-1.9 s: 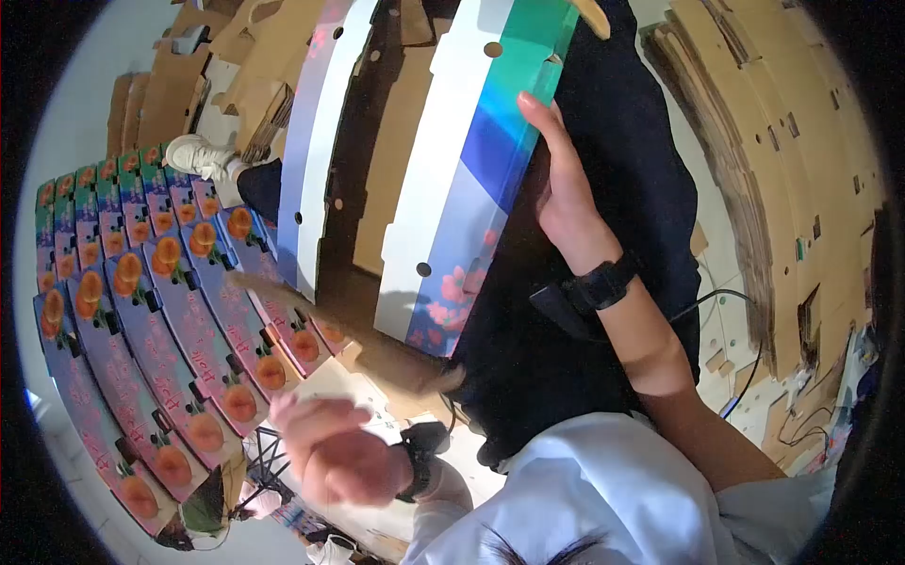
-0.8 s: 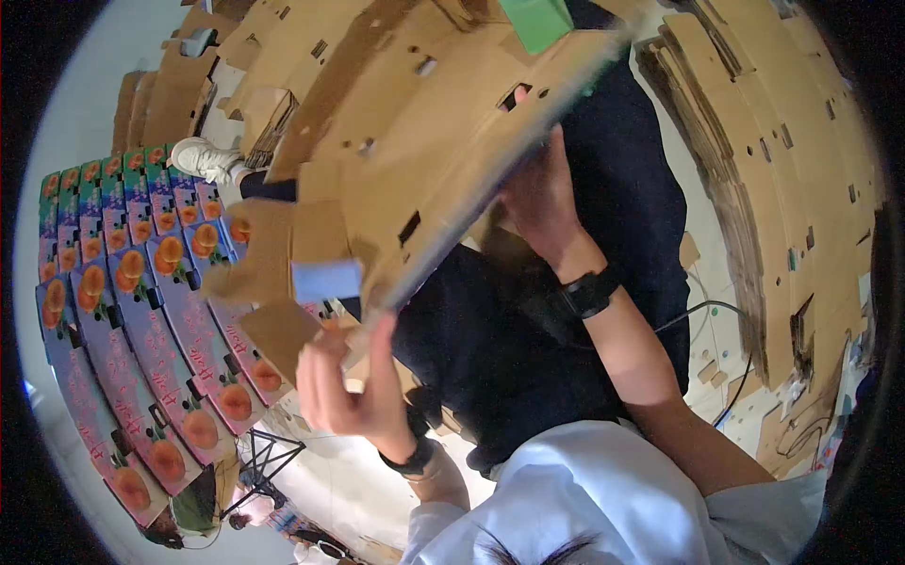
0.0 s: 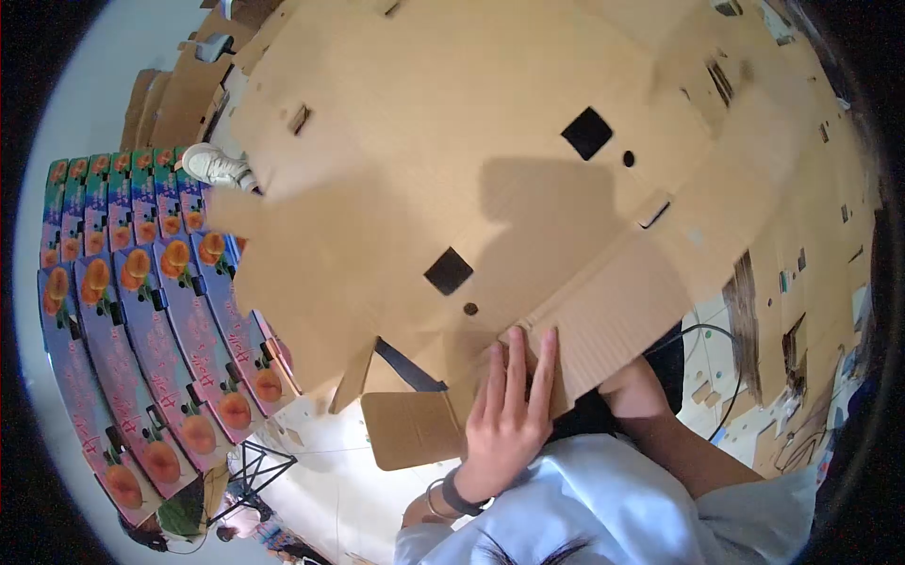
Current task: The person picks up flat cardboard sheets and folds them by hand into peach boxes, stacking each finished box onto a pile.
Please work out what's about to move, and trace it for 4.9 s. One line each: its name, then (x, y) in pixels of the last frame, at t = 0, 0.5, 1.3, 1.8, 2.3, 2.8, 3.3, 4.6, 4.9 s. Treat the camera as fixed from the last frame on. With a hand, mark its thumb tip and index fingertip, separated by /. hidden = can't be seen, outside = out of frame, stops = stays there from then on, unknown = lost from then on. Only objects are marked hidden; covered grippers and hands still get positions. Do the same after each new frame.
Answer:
printed cardboard peach box: (474, 162) (463, 150) (330, 21) (301, 28) (305, 26) (310, 25) (288, 19) (323, 26) (333, 25)
left hand: (522, 385)/(546, 333) (538, 396)/(560, 335) (435, 277)/(429, 198) (363, 146)/(358, 124) (294, 159)/(298, 166) (290, 159)/(296, 166) (250, 131)/(268, 146) (308, 171)/(309, 176) (299, 170)/(290, 177)
right hand: (568, 284)/(557, 258) (601, 364)/(597, 358) (545, 209)/(524, 190) (424, 75)/(421, 89) (441, 19)/(446, 31) (481, 14)/(485, 23) outside outside outside

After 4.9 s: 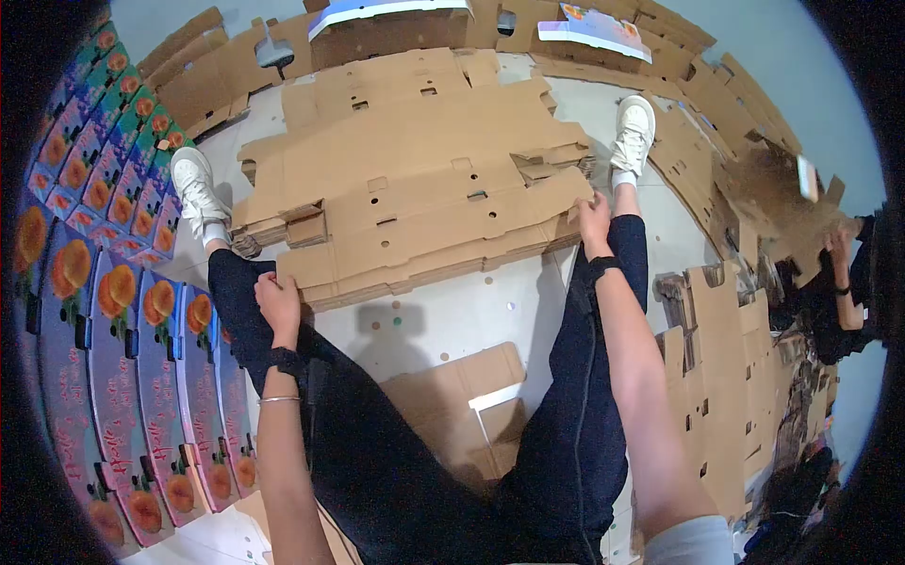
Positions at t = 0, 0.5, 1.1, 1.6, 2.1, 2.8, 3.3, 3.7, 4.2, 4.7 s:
left hand: (289, 276)/(274, 275) (287, 274)/(275, 282) (282, 281)/(270, 289) (274, 275)/(274, 284) (275, 282)/(275, 292) (294, 299)/(289, 296) (166, 349)/(166, 329) unknown
right hand: (577, 198)/(594, 189) (588, 205)/(577, 216) (600, 202)/(591, 206) (581, 222)/(573, 230) (570, 222)/(560, 228) (526, 259)/(520, 274) (436, 402)/(437, 397) unknown

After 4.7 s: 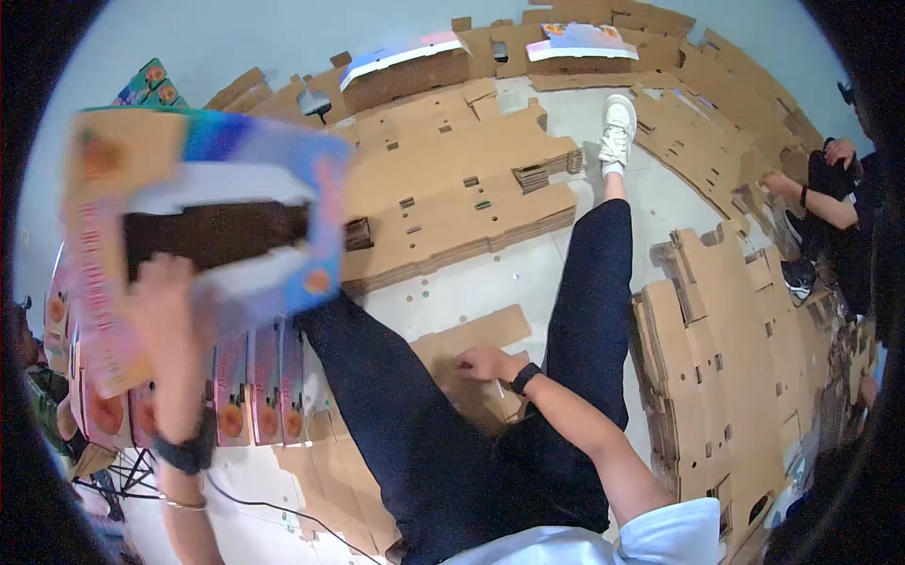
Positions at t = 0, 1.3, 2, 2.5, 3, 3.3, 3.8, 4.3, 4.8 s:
printed cardboard peach box: (212, 237) (434, 349) (436, 357) (439, 364) (440, 365) (439, 364) (443, 354) (426, 348) (422, 348)
left hand: (194, 295)/(175, 267) (439, 408)/(417, 395) (446, 399)/(427, 402) (446, 401)/(426, 405) (447, 399)/(427, 404) (446, 401)/(427, 405) (444, 383)/(428, 385) (419, 387)/(404, 394) (415, 382)/(403, 378)
right hand: (459, 374)/(460, 367) (517, 322)/(516, 311) (536, 378)/(528, 354) (536, 418)/(514, 397) (536, 421)/(527, 414) (538, 418)/(532, 413) (531, 413)/(526, 404) (529, 413)/(525, 410) (521, 378)/(509, 374)

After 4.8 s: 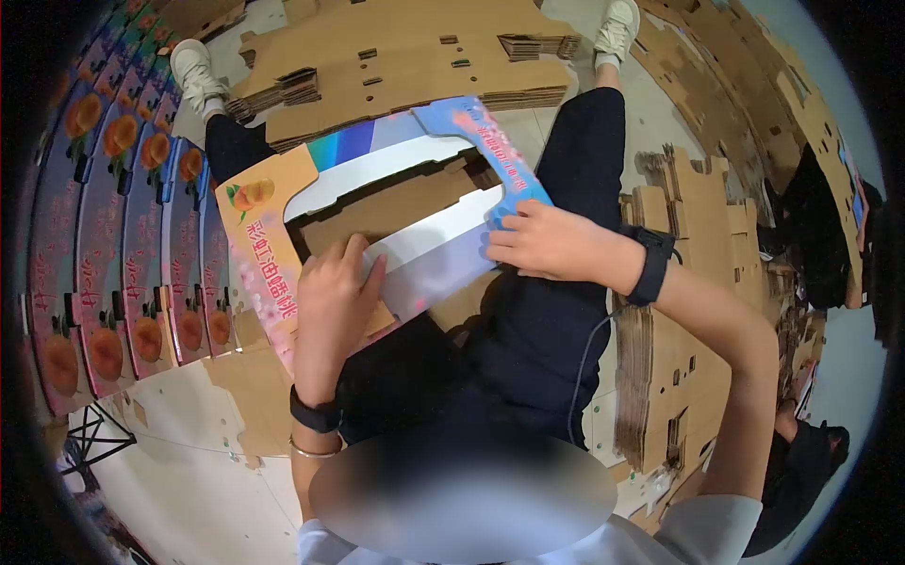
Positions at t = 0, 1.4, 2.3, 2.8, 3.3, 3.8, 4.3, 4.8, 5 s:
printed cardboard peach box: (389, 212) (467, 182) (485, 214) stops
left hand: (378, 260)/(361, 254) (442, 228)/(438, 230) (458, 278)/(454, 278) (455, 280)/(454, 275) stops
right hand: (515, 262)/(503, 255) (538, 225)/(536, 197) (478, 329)/(497, 329) (484, 340)/(499, 333) (488, 351)/(502, 330) (478, 350)/(497, 334) (484, 348)/(495, 335) (461, 346)/(484, 352) (439, 355)/(461, 356)

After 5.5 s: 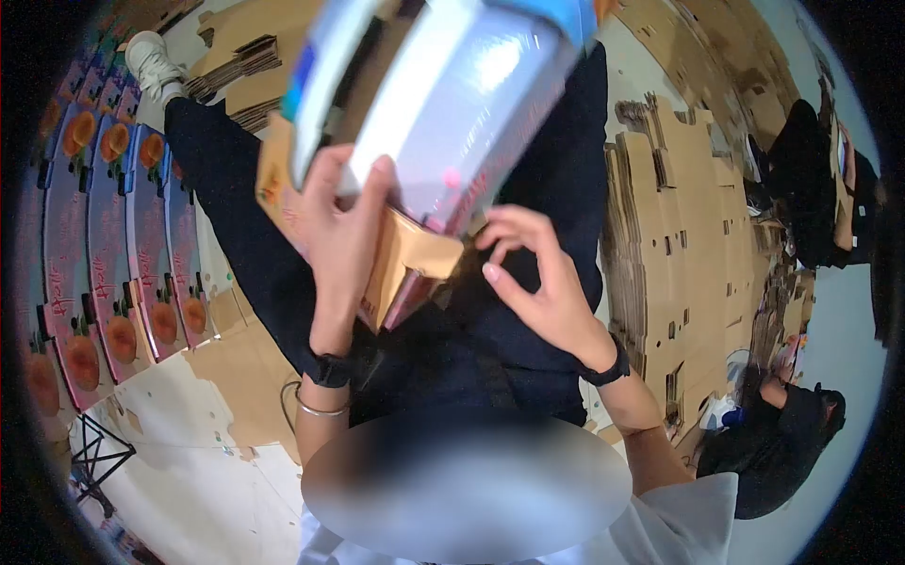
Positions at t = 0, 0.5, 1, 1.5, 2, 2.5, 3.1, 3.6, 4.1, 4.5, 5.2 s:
printed cardboard peach box: (410, 106) (270, 152) (292, 200) (273, 195) (294, 186) (352, 166) (350, 167) (352, 168) (357, 162) (380, 117) (475, 166)
left hand: (386, 161)/(372, 163) (408, 175)/(339, 135) (264, 178)/(294, 142) (215, 187)/(215, 172) (353, 209)/(335, 191) (413, 200)/(393, 184) (410, 206)/(393, 176) (285, 182)/(277, 180) (308, 189)/(291, 201) (338, 197)/(327, 191) (458, 224)/(440, 227)
right hand: (485, 280)/(489, 222) (476, 226)/(522, 145) (451, 238)/(448, 172) (403, 261)/(373, 228) (416, 240)/(396, 228) (459, 232)/(458, 224) (466, 226)/(475, 220) (411, 271)/(407, 246) (346, 270)/(333, 256) (390, 228)/(393, 226) (483, 231)/(506, 249)

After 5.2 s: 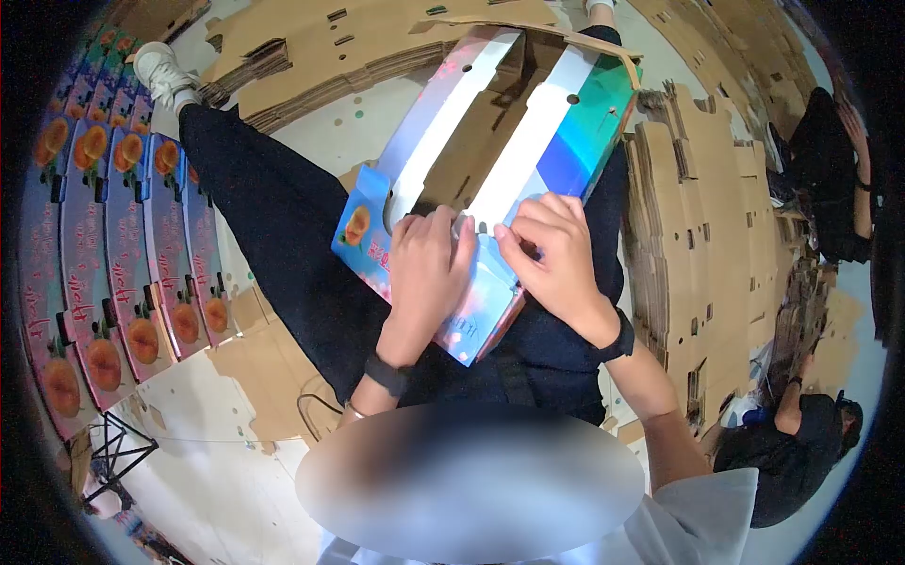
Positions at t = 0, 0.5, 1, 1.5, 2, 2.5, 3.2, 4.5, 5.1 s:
printed cardboard peach box: (488, 162) (487, 162) (483, 159) (481, 163) (478, 158) (447, 145) (480, 162) outside outside
left hand: (472, 222)/(455, 225) (464, 223)/(457, 230) (459, 225)/(454, 234) (454, 222)/(453, 233) (450, 210)/(444, 217) (232, 197)/(262, 195) (372, 367)/(377, 346) (278, 120)/(273, 88) (257, 111)/(273, 121)
right hand: (496, 230)/(521, 247) (489, 233)/(526, 257) (505, 260)/(524, 263) (504, 276)/(535, 278) (497, 159)/(498, 137) (540, 151)/(553, 132) (724, 241)/(712, 212) (505, 39)/(491, 25) (491, 25)/(483, 37)

